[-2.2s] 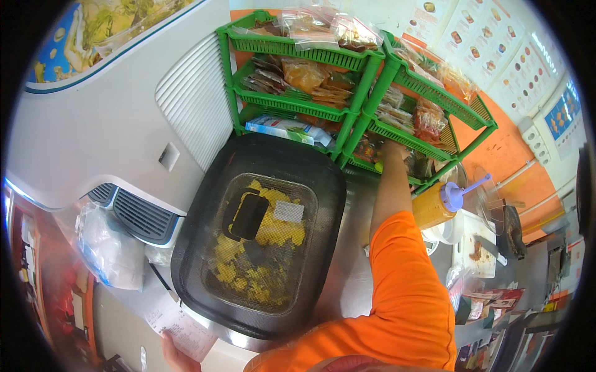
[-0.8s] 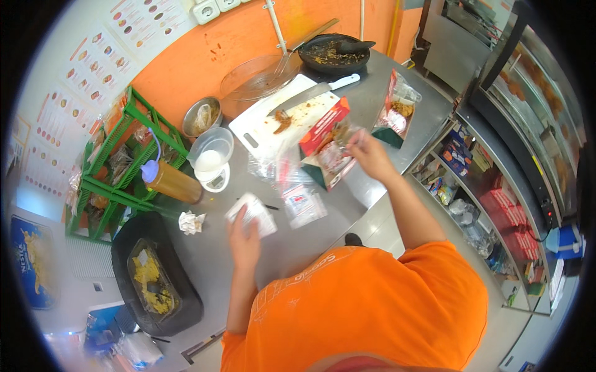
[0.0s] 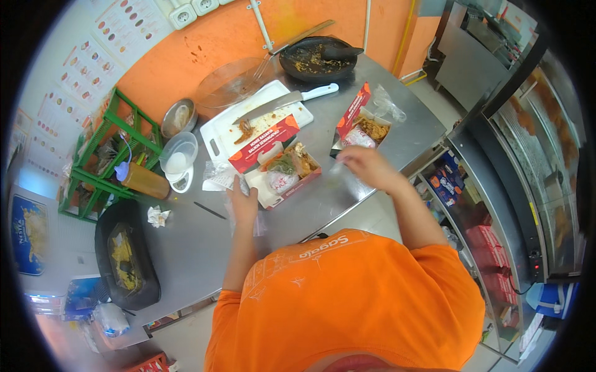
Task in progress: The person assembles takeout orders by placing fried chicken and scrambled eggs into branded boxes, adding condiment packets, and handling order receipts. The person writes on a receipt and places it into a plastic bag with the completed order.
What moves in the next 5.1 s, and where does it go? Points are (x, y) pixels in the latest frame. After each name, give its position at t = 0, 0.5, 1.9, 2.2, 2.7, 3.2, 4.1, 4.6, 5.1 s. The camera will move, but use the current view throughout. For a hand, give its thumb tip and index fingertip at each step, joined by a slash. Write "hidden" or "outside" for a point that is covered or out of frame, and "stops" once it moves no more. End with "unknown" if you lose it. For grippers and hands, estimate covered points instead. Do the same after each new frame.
long white paper receipt: (222, 178) (224, 179) (335, 192) (339, 194) (300, 210) (210, 265) (205, 199) (163, 299) (166, 268)
larger red-lidded takeout box: (282, 169) (282, 169) (282, 169) (282, 169) (282, 169) (282, 170) (285, 225) (212, 238) (188, 237)
smaller red-lidded takeout box: (361, 127) (361, 134) (361, 132) (361, 136) (360, 141) stops
left hand: (254, 189)/(236, 176) (252, 188)/(229, 174) (331, 179)/(340, 168) (331, 180)/(341, 172) (284, 212)/(285, 189) (204, 272)/(206, 264) (230, 199)/(218, 188) (175, 303)/(157, 296) (177, 272)/(159, 254)
right hand: (345, 164)/(339, 160) (350, 135)/(349, 126) (355, 158)/(353, 154) (355, 152)/(352, 145) (342, 195)/(340, 190) (287, 207)/(278, 197) (299, 259)/(288, 253) (231, 264)/(220, 264) (214, 284)/(203, 285)

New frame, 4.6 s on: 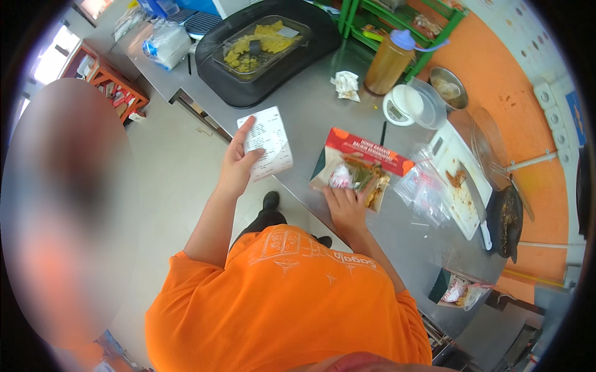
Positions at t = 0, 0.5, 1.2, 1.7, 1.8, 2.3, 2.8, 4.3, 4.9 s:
long white paper receipt: (267, 142) (288, 112) (299, 113) (301, 109) (301, 108) (299, 88) stops
larger red-lidded takeout box: (356, 174) (348, 143) (351, 138) (354, 124) (353, 125) (342, 114) stops
black mesh food cover: (265, 48) (265, 48) (265, 48) (265, 48) (265, 48) (265, 48) (254, 44) (225, 15) (225, 15)
gray measuring scoop: hidden (256, 47) (256, 47) (256, 47) (256, 47) (256, 47) (256, 47) (275, 50) (288, 44)
left hand: (262, 153)/(254, 118) (284, 125)/(300, 96) (293, 141)/(307, 109) (293, 141)/(291, 101) (293, 139)/(288, 103) (190, 70)/(181, 69) (186, 61)/(199, 60) (242, 90)/(238, 82) (244, 86)/(235, 74)
right hand: (331, 202)/(327, 189) (296, 184)/(292, 173) (321, 157)/(324, 151) (324, 131)/(325, 132) (320, 133)/(322, 131) (271, 116)/(273, 111) (273, 85)/(277, 82) (276, 65)/(290, 54) (295, 62)/(302, 45)

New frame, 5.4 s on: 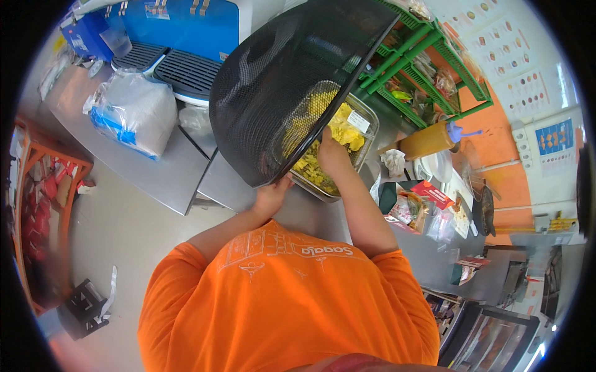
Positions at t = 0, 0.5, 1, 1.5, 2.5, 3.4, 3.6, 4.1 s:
gray measuring scoop: (319, 133) (305, 155) (312, 169) (335, 162) (344, 177) (419, 219) (412, 213) (410, 203)
left hand: (288, 175)/(262, 154) (285, 171)/(262, 153) (284, 169)/(262, 154) (306, 189)/(307, 190) (309, 185)/(308, 177) (378, 209)/(382, 205) (371, 206)/(375, 201) (376, 213)/(381, 204)
right hand: (323, 148)/(326, 130) (311, 170)/(311, 147) (325, 182)/(309, 164) (352, 169)/(337, 156) (350, 178)/(346, 178) (420, 225)/(414, 220) (410, 221)/(409, 210) (402, 217)/(413, 199)

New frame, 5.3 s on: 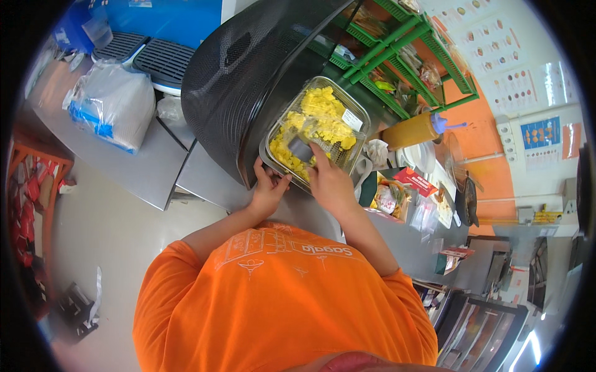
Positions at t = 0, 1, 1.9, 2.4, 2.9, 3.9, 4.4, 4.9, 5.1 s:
smaller red-lidded takeout box: (450, 260) (450, 260) (450, 260) (450, 260) (450, 260) (455, 263) (446, 267) (430, 260) (427, 257)
gray measuring scoop: (301, 149) (286, 141) (321, 172) (310, 148) (389, 190) (448, 290) (432, 262) (412, 245) (412, 246)
left hand: (288, 177)/(266, 154) (288, 179)/(267, 153) (291, 169)/(283, 163) (299, 181)/(293, 171) (276, 176)/(273, 168) (430, 267)/(441, 265) (414, 268)/(419, 261) (389, 260)/(393, 253) (383, 263)/(389, 257)
right hand: (311, 171)/(316, 147) (297, 156)/(297, 133) (325, 188)/(327, 178) (327, 158)/(326, 162) (396, 209)/(395, 213) (445, 297)/(444, 295) (434, 272)/(431, 263) (409, 260)/(419, 247) (406, 261)/(418, 249)

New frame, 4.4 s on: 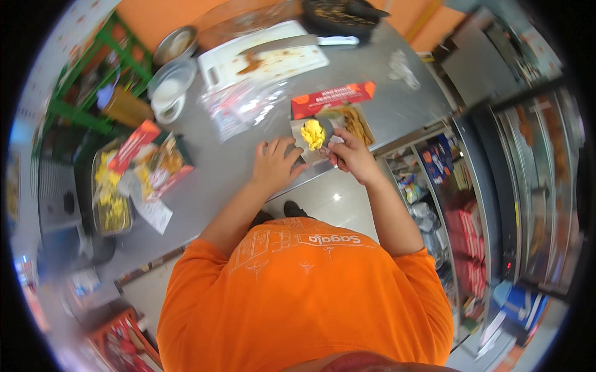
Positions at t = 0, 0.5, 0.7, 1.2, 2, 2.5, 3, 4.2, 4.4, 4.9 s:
smaller red-lidded takeout box: (332, 124) (233, 171) (202, 186) stops
gray measuring scoop: (316, 136) (241, 161) (235, 166) (233, 178) (131, 196) (137, 207) (125, 188) (159, 188) (118, 189) (107, 194)
left hand: (304, 167)/(300, 152) (237, 201)/(227, 194) (220, 217)/(215, 208) (134, 253)/(131, 248) (140, 231)/(126, 225) (139, 233)/(123, 224) (140, 232)/(132, 227) (156, 237)/(153, 235) (158, 250)/(156, 248) (154, 255)/(152, 253)
right hand: (330, 147)/(326, 135) (255, 179)/(244, 156) (244, 189)/(236, 165) (244, 197)/(244, 173) (122, 197)/(117, 195) (132, 213)/(130, 202) (125, 195)/(127, 194) (162, 210)/(161, 190) (118, 202)/(119, 188) (161, 172)/(161, 167)

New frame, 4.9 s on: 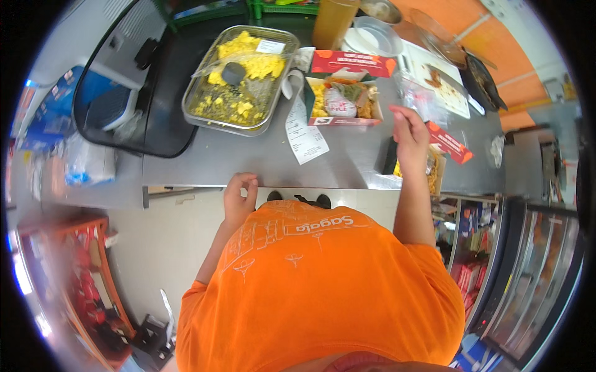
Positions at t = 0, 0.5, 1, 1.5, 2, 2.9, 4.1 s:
left hand: (255, 181)/(254, 178) (292, 136)/(292, 122) (288, 146)/(280, 126) (244, 171)/(241, 164) (212, 169)/(210, 162) (224, 178)/(222, 179) (226, 185)/(222, 188)
right hand: (396, 115)/(390, 109) (433, 203)/(438, 201) (426, 183)/(429, 178) (477, 159)/(466, 173) (391, 112)/(386, 83) outside outside

